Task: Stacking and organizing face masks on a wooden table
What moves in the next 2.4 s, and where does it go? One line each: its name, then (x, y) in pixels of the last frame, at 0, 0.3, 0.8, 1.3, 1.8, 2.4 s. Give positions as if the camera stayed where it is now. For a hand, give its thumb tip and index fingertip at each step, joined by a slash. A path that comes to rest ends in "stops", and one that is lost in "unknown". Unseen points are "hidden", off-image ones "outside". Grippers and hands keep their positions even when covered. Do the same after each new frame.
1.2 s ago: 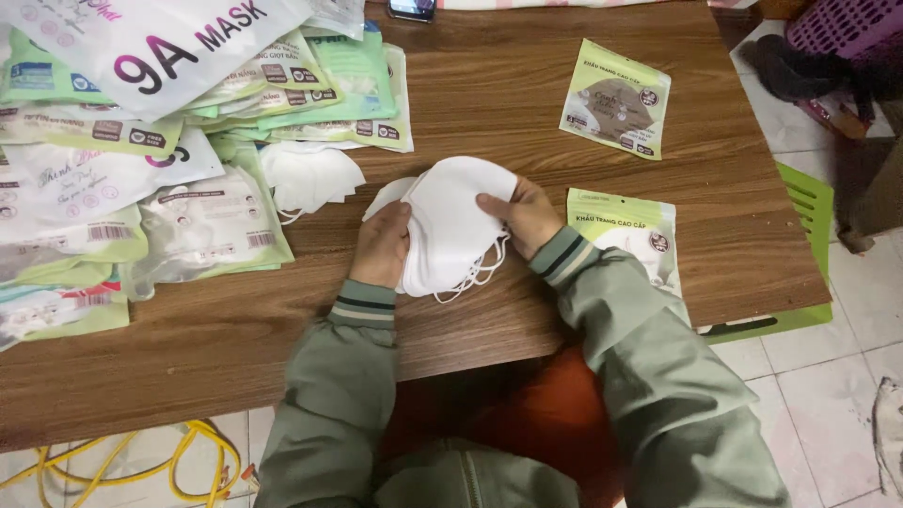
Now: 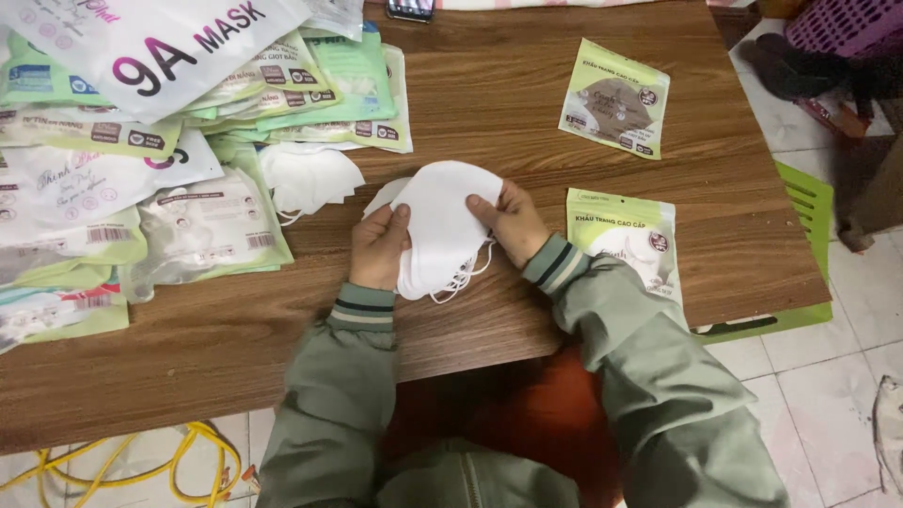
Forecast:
stack of white face masks: (446, 226) (340, 206) (366, 213) (419, 228) stops
stack of white face masks: (395, 212) (395, 212) (438, 220) (507, 212) stops
left hand: (404, 208)/(411, 202) (313, 189)/(334, 175) (349, 190)/(358, 187) (380, 201)/(389, 198) (384, 200)/(394, 197) (390, 201)/(395, 199)
right hand: (462, 195)/(465, 182) (447, 216)/(454, 196) (444, 264)/(445, 236) (504, 216)/(517, 173) (511, 209)/(525, 146) (524, 192)/(526, 168)

